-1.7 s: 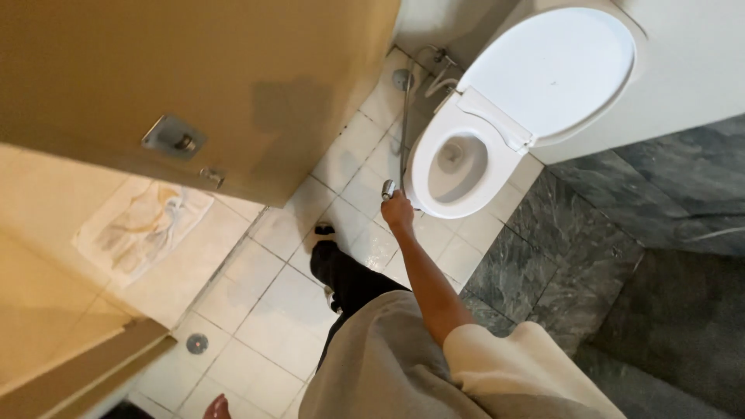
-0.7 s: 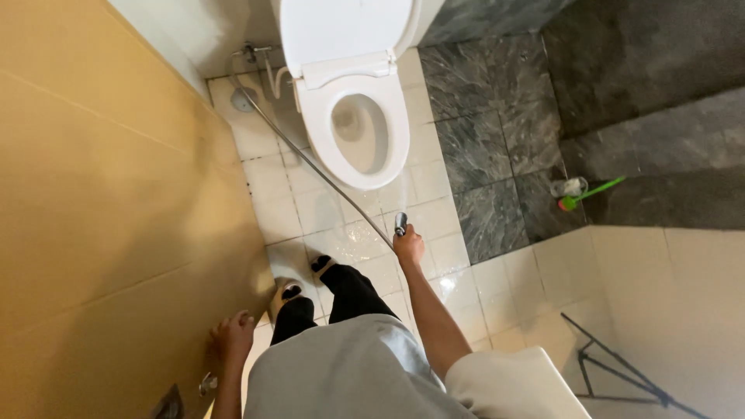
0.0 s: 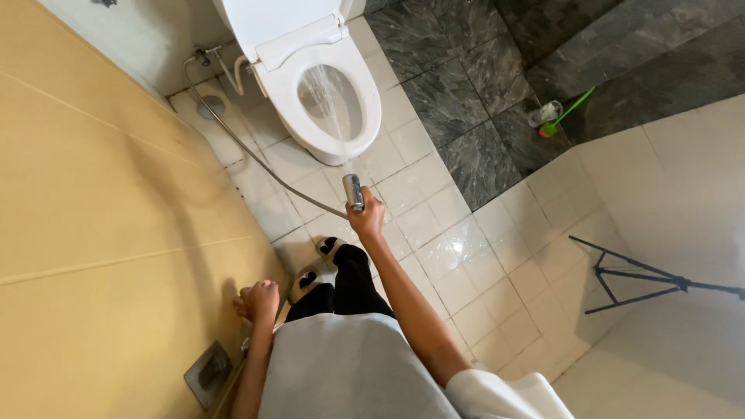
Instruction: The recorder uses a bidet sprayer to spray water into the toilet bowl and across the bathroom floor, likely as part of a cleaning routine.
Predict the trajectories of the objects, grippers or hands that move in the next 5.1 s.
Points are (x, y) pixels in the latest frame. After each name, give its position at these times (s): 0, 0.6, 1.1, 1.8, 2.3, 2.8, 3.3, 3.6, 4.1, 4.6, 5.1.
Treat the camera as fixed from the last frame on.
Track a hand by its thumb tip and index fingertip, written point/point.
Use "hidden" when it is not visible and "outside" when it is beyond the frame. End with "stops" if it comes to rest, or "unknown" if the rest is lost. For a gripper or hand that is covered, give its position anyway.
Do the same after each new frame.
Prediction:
chrome bidet sprayer with hose: (353, 193) (427, 259) (437, 342) (427, 323) (413, 319) (424, 312) (424, 318) (434, 316) (449, 357) (463, 379) (470, 369)
left hand: (272, 283)/(268, 281) (274, 293)/(275, 293) (253, 302)/(252, 301) (245, 300)/(249, 296) (258, 289)/(263, 283) (254, 291)/(255, 289) (260, 284)/(261, 283) (262, 278)/(257, 284) (259, 278)/(254, 283) (267, 269)/(260, 275) (261, 265)/(258, 268)
right hand: (349, 202)/(357, 195) (415, 251)/(416, 254) (433, 330)/(432, 334) (419, 314)/(418, 319) (405, 310)/(407, 316) (414, 305)/(414, 312) (415, 311)/(415, 318) (424, 309)/(423, 313) (446, 342)/(443, 345) (465, 364)/(458, 366) (473, 354)/(462, 359)

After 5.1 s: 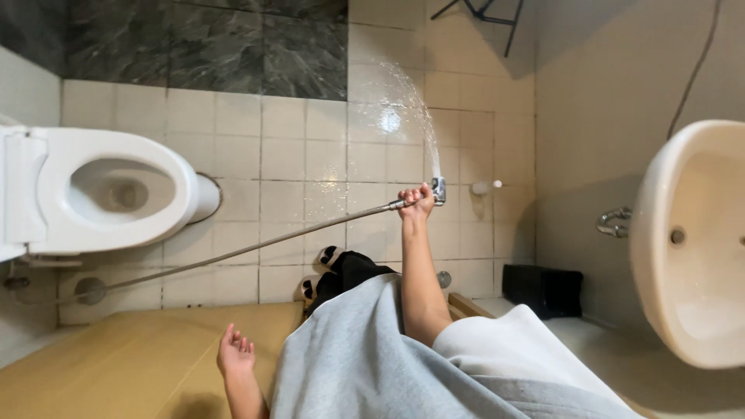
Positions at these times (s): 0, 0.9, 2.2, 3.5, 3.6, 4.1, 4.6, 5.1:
chrome bidet sprayer with hose: (434, 193) (432, 191) (320, 115) (2, 50) outside outside outside outside
left hand: (228, 325)/(231, 328) (237, 291)/(238, 292) (197, 302)/(199, 310) outside outside outside outside outside
right hand: (425, 182)/(421, 195) (416, 186)/(417, 195) (305, 120)/(310, 127) (9, 76)/(20, 79) outside outside outside outside

